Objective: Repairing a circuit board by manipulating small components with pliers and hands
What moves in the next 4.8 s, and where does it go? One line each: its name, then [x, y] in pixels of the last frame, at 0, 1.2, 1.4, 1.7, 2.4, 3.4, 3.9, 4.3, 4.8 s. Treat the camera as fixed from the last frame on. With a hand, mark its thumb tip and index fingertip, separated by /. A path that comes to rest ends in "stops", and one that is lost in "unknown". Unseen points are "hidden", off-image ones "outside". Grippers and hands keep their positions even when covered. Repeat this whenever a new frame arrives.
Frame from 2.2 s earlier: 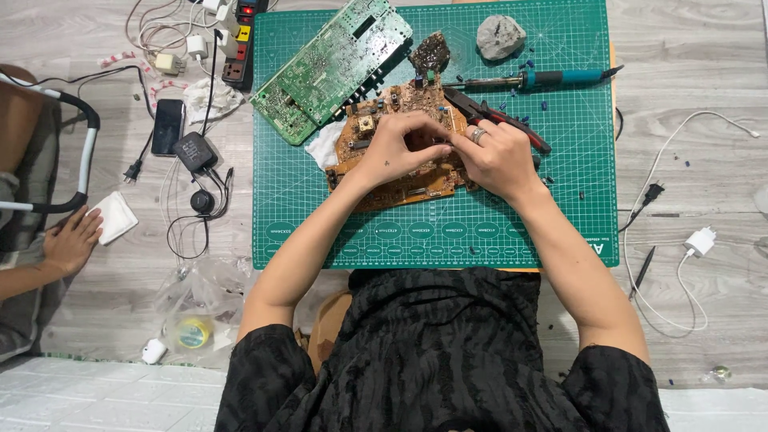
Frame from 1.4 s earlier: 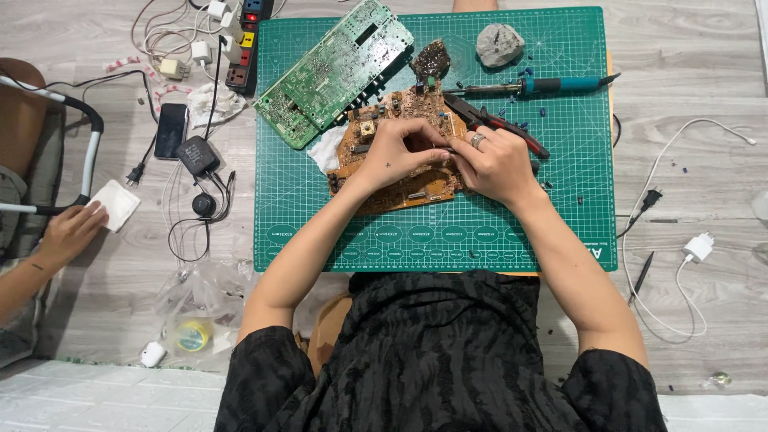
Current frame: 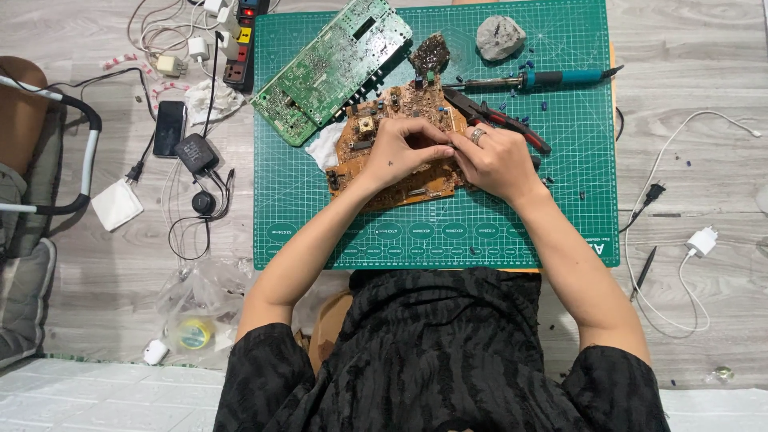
metal tweezers: hidden hidden hidden hidden [456, 141] [452, 97] [458, 111] [458, 114] [457, 136]
small dark electronic component: [451, 145] [451, 145] [451, 146] [451, 141] [447, 140] [404, 94] [416, 102] [436, 119] [444, 130]
left hand: [452, 151]/[446, 139] [451, 155]/[450, 136] [449, 150]/[450, 138] [445, 145]/[447, 136] [444, 142]/[442, 140] [398, 98]/[399, 89] [412, 110]/[413, 97] [432, 122]/[431, 109] [441, 136]/[439, 122]
right hand: [450, 142]/[454, 138] [453, 140]/[455, 140] [451, 142]/[457, 141] [451, 140]/[456, 140] [452, 144]/[457, 136] [477, 126]/[500, 81] [475, 128]/[503, 83] [463, 134]/[466, 118] [461, 132]/[459, 130]

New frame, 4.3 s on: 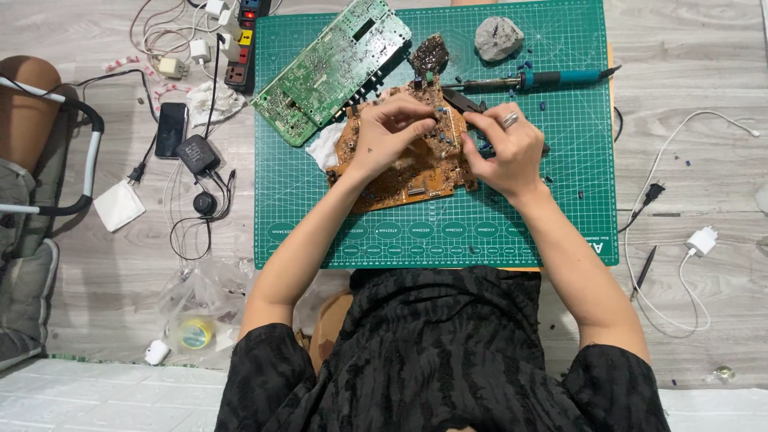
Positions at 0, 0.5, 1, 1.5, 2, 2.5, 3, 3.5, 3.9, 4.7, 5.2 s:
metal tweezers: [457, 112] [456, 134] [456, 137] [454, 140] hidden hidden hidden hidden hidden [450, 138] [451, 139]
small dark electronic component: [436, 118] [443, 128] [442, 129] [446, 135] [446, 137] [447, 136] [446, 136] [446, 138] [446, 135] stops
left hand: [431, 120]/[431, 107] [440, 134]/[438, 120] [439, 134]/[437, 114] [441, 140]/[440, 119] [442, 144]/[442, 120] [442, 140]/[444, 128] [438, 142]/[436, 127] [447, 145]/[442, 119] [442, 143]/[445, 127] [439, 126]/[445, 123] [440, 131]/[443, 124]
right hand: [462, 132]/[465, 116] [460, 130]/[458, 128] [457, 133]/[453, 126] [453, 137]/[453, 129] [453, 136]/[454, 135] stops

